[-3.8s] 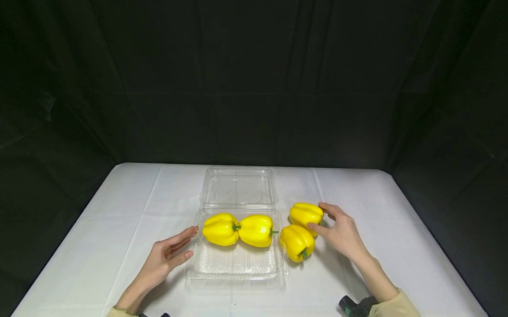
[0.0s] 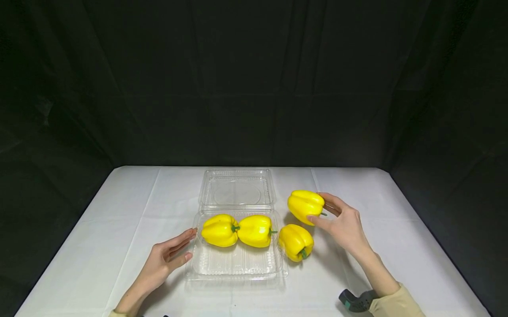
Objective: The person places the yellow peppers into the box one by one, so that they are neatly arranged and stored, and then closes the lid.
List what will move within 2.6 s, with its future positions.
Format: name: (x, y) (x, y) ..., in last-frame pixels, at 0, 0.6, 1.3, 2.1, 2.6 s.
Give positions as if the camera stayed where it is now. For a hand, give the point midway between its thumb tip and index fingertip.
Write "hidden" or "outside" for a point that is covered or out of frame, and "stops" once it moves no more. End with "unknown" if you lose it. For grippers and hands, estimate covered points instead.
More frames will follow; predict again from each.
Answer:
yellow bell pepper: (306, 207) (301, 206) (296, 208) (284, 212) (273, 219)
right hand: (320, 202) (316, 203) (311, 204) (300, 208) (289, 215)

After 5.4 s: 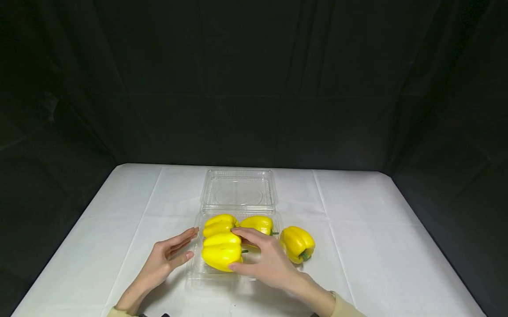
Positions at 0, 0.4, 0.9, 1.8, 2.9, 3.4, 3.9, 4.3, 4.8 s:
right hand: (240, 244) (236, 246) (234, 248) (233, 251) (234, 252) (234, 251) (235, 251) (234, 251) (240, 248)

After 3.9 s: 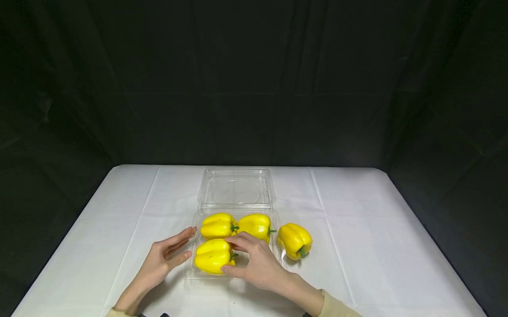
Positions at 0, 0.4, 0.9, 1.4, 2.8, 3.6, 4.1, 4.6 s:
right hand: (233, 249) (232, 250) (238, 247) (248, 248) (292, 244) (307, 239) stops

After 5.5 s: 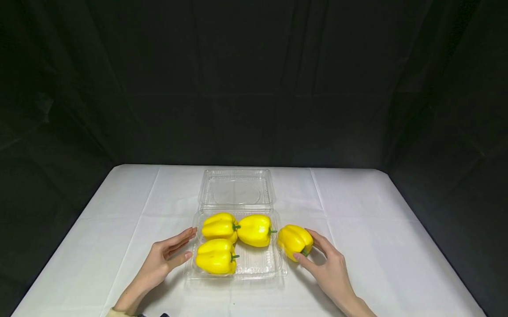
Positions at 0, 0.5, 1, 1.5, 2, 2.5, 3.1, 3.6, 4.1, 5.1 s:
yellow bell pepper: (295, 242) (295, 242) (295, 240) (297, 238) (299, 235) (300, 230) (295, 231) (290, 234) (281, 239) (267, 249)
right hand: (307, 238) (306, 237) (308, 235) (309, 233) (312, 230) (315, 226) (310, 228) (306, 231) (298, 235) (285, 243)

